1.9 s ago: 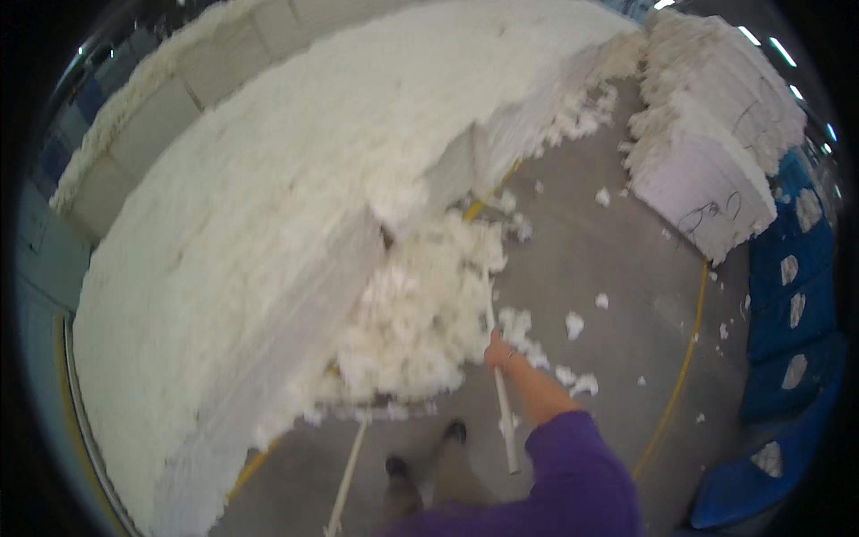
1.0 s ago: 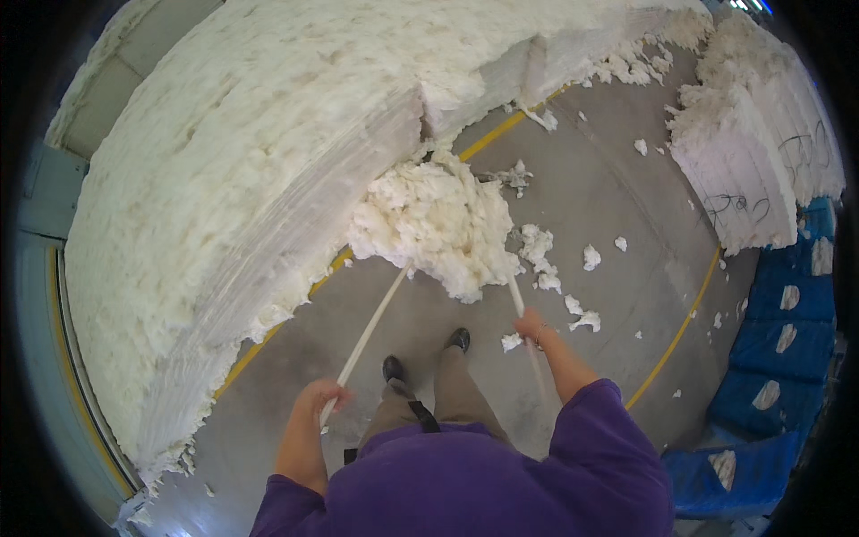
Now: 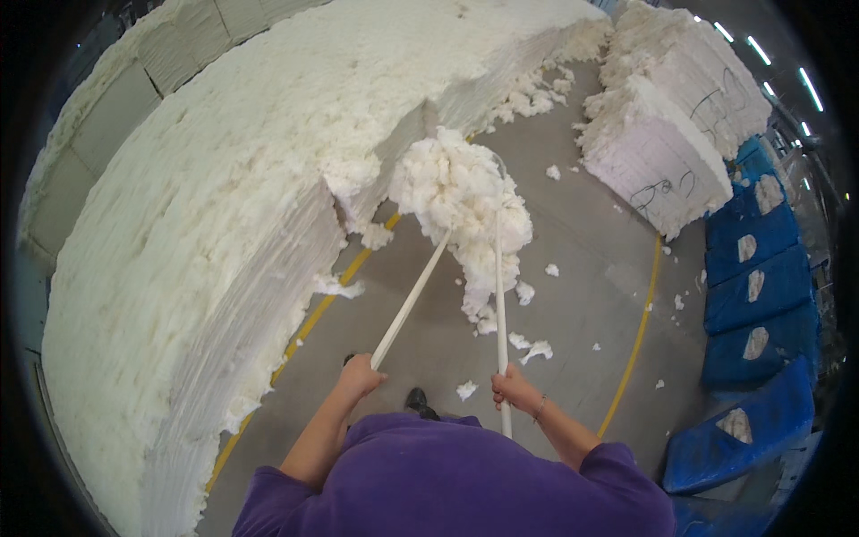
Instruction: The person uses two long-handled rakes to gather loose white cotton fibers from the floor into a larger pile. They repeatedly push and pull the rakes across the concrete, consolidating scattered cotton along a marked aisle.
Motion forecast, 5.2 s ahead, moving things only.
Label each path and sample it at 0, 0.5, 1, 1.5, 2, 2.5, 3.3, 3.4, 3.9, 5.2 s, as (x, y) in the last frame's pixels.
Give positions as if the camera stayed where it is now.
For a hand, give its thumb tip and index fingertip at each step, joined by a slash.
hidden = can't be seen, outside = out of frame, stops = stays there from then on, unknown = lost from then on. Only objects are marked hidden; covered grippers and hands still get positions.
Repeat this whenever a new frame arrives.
long-handled rake: (415, 294) (332, 150) (196, 198) (187, 196) (352, 223) (426, 344) (388, 323) (385, 320) (384, 294) (503, 164)
long-handled rake: (501, 293) (447, 137) (384, 14) (467, 108) (540, 375) (505, 466) (541, 376) (541, 349) (519, 332) (602, 198)
large clump of white cotton: (459, 199) (387, 15) (235, 38) (309, 110) stops
pile of loose white cotton: (517, 336) (517, 336) (517, 336) (517, 336) (517, 336) (525, 306) (501, 265) (483, 230) (479, 216) (548, 136)
left hand: (384, 378)/(374, 373) (302, 259)/(296, 254) (195, 304)/(190, 306) (195, 351)/(189, 352) (280, 372)/(274, 362) (340, 402)/(341, 398) (319, 388)/(315, 387) (321, 384)/(316, 384) (324, 359)/(319, 362) (476, 201)/(471, 200)
right hand: (492, 381)/(498, 378) (443, 242)/(450, 236) (388, 33)/(393, 36) (475, 145)/(479, 149) (535, 428)/(537, 430) outside (538, 408)/(537, 408) (537, 382)/(536, 384) (511, 393)/(511, 401) (608, 234)/(609, 238)

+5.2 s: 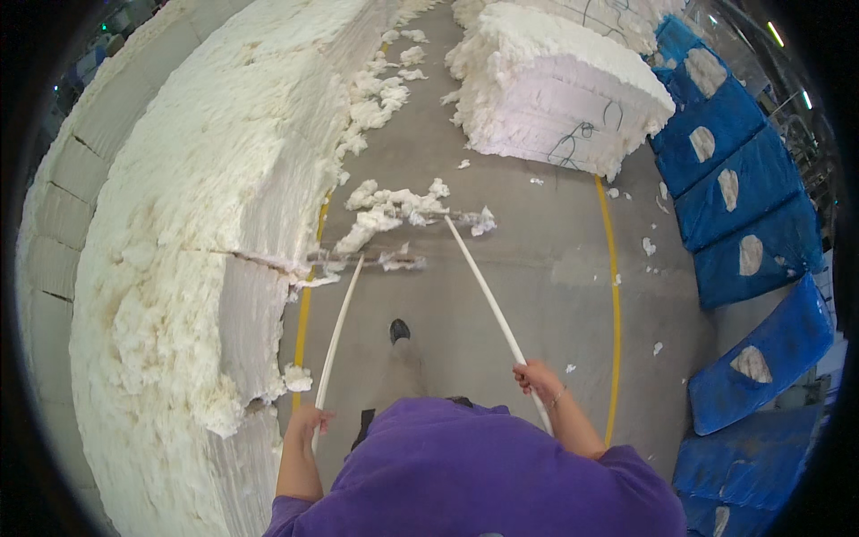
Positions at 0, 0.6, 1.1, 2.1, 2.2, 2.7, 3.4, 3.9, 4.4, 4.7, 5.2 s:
long-handled rake: (340, 325) (351, 225) (378, 124) (379, 71) (382, 60) (394, 36) (381, 22) (397, 10) (396, 3) (388, 9) (394, 0)
long-handled rake: (493, 303) (457, 200) (458, 106) (425, 52) (429, 47) (434, 14) (416, 12) outside outside (438, 2) outside
pile of loose white cotton: (387, 211) (386, 147) (392, 66) (377, 32) (384, 27) (394, 5) (394, 1) outside outside outside outside
left hand: (331, 416)/(326, 419) (333, 291)/(326, 297) (362, 167)/(358, 173) (371, 92)/(366, 96) (374, 80)/(369, 83) (381, 49)/(377, 52) (372, 24)/(370, 27) (388, 17)/(386, 18) (383, 6)/(380, 7) (376, 9)/(373, 10) (383, 7)/(380, 8)
right hand: (515, 369)/(518, 373) (485, 253)/(487, 259) (474, 130)/(478, 133) (450, 66)/(456, 69) (446, 58)/(450, 61) (453, 22)/(455, 25) (437, 11)/(442, 14) (440, 2)/(442, 5) outside (455, 0)/(458, 4) outside

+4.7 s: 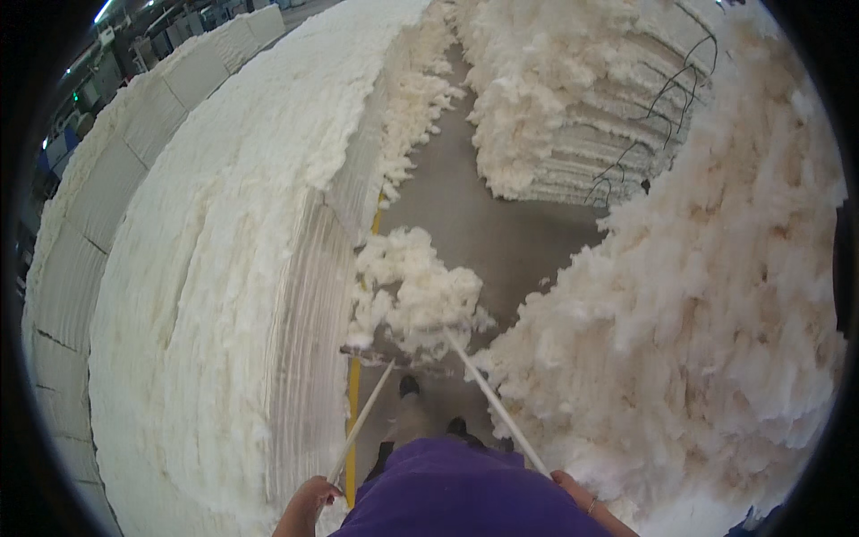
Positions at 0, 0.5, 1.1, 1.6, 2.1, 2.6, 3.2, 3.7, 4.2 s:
long-handled rake: (364, 413) (373, 300) (357, 284) (386, 220) (399, 151) (405, 107) (422, 99) (422, 100) (415, 117)
long-handled rake: (494, 400) (466, 302) (462, 266) (461, 195) (463, 132) (460, 84) (453, 50) (448, 79) (460, 94)
pile of loose white cotton: (413, 289) (389, 219) (389, 173) (412, 141) (415, 97) (415, 61) (426, 52) (425, 58) (422, 63)
left hand: (340, 498)/(334, 497) (347, 367)/(343, 369) (327, 356)/(322, 358) (361, 274)/(356, 278) (381, 183)/(377, 186) (391, 128)/(386, 131) (419, 97)/(414, 102) (420, 93)/(415, 98) (410, 124)/(404, 130)
right hand: (541, 480)/(545, 483) (495, 361)/(499, 370) (491, 334)/(496, 342) (491, 236)/(494, 242) (481, 150)/(482, 153) (472, 92)/(471, 97) (457, 58)/(459, 60) (454, 88)/(456, 88) (486, 103)/(488, 104)

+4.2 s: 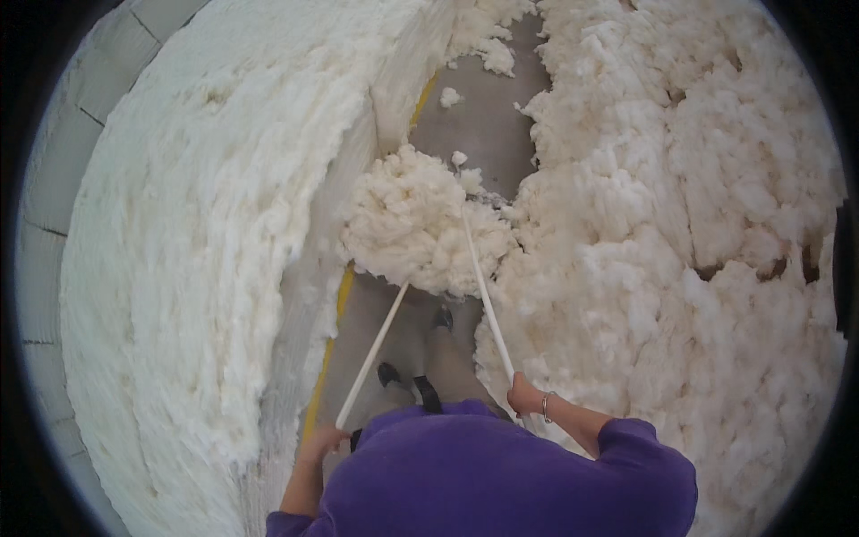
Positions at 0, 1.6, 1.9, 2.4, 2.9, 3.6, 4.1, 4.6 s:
long-handled rake: (373, 352) (409, 142) (251, 156) (180, 272) (102, 225) (192, 134) (338, 215) (373, 206)
long-handled rake: (485, 295) (527, 148) (440, 27) outside outside (540, 165) (532, 255) (537, 203)
pile of loose white cotton: (419, 226) (429, 14) outside (188, 113) (192, 78) (236, 109) stops
left hand: (351, 436)/(341, 438) (389, 273)/(376, 268) (270, 255)/(264, 259) (249, 414)/(246, 407) (208, 390)/(203, 379) (256, 362)/(251, 350) (258, 398)/(253, 394) (275, 389)/(272, 381)
right hand: (508, 393)/(514, 382) (529, 227)/(532, 222) (447, 54)/(450, 56) (312, 6)/(323, 7) (384, 13)/(392, 19) (536, 199)/(544, 207) (525, 267)/(531, 270) (537, 216)/(541, 217)

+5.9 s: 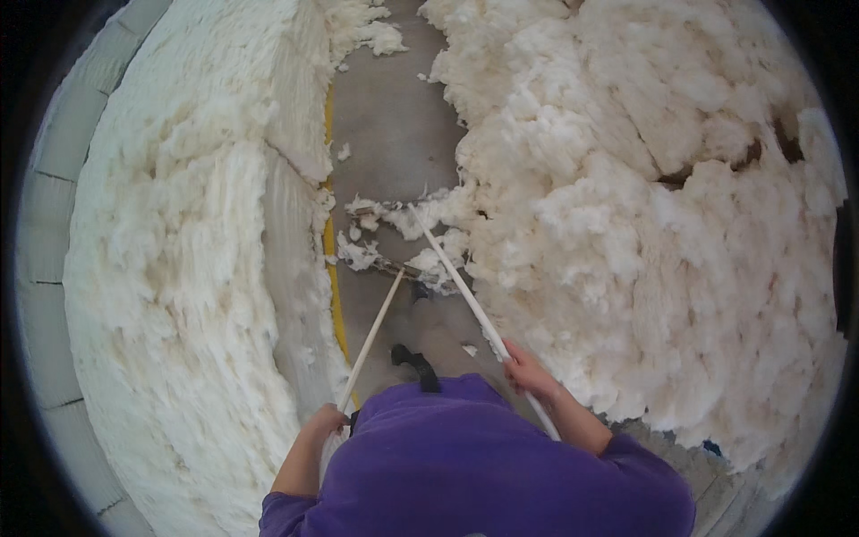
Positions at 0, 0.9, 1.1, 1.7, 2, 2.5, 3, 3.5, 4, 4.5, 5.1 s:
long-handled rake: (374, 330) (392, 347) (397, 338) (318, 297) (202, 353) (255, 515) outside outside outside outside outside
long-handled rake: (474, 305) (482, 359) (471, 354) (442, 289) (334, 257) (148, 330) outside outside outside outside outside
small clump of white cotton: (409, 231) (407, 247) (401, 240) (333, 74) (145, 78) hidden hidden hidden hidden hidden hidden
left hand: (349, 422)/(343, 422) (380, 415)/(377, 415) (399, 393)/(395, 395) (356, 403)/(349, 399) (298, 451)/(294, 446) (377, 534)/(374, 531) outside outside outside outside outside
right hand: (507, 363)/(502, 340) (506, 410)/(505, 389) (510, 429)/(509, 408) (533, 431)/(529, 395) (503, 389)/(491, 345) (370, 372)/(328, 328) (311, 501)/(283, 492) outside outside outside outside

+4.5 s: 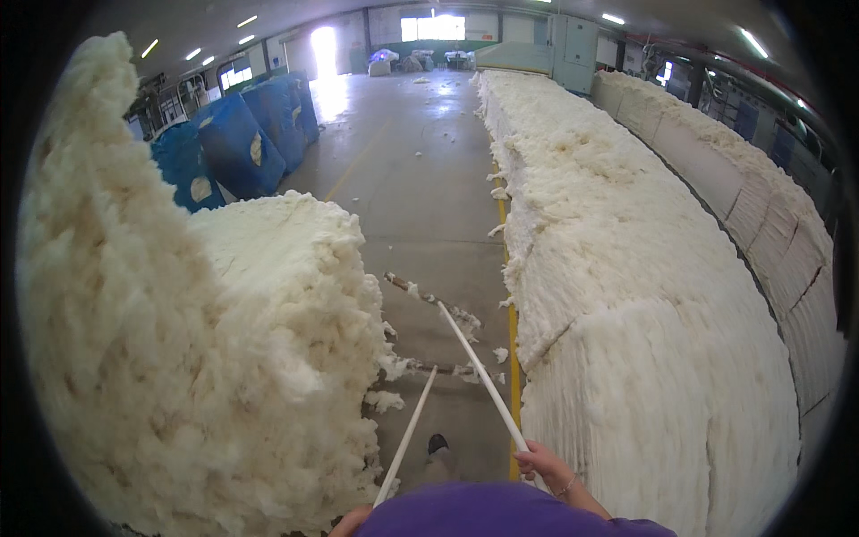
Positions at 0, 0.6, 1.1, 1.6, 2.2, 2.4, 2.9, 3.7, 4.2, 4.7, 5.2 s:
long-handled rake: (409, 430) (428, 300) (419, 230) (410, 185) (398, 148) (394, 140) (393, 126) (387, 109) (390, 101) (392, 95) (404, 87)
long-handled rake: (483, 373) (483, 251) (457, 196) (443, 161) (424, 131) (418, 126) (416, 109) (417, 110) (417, 101) (421, 95) (433, 91)
left hand: (381, 513)/(385, 515) (402, 350)/(403, 358) (410, 259)/(410, 266) (403, 199)/(403, 204) (399, 153)/(399, 157) (394, 145)/(394, 148) (389, 129)/(389, 131) (384, 110)/(384, 111) (386, 101)/(385, 102) (388, 95)/(388, 96) (399, 87)/(398, 87)
right hand: (514, 457)/(519, 455) (504, 296)/(505, 299) (483, 220)/(481, 224) (463, 176)/(463, 180) (441, 138)/(441, 142) (434, 131)/(434, 135) (425, 112)/(425, 115) (422, 112)/(423, 114) (421, 103)/(421, 104) (423, 96)/(423, 96) (432, 92)/(432, 92)

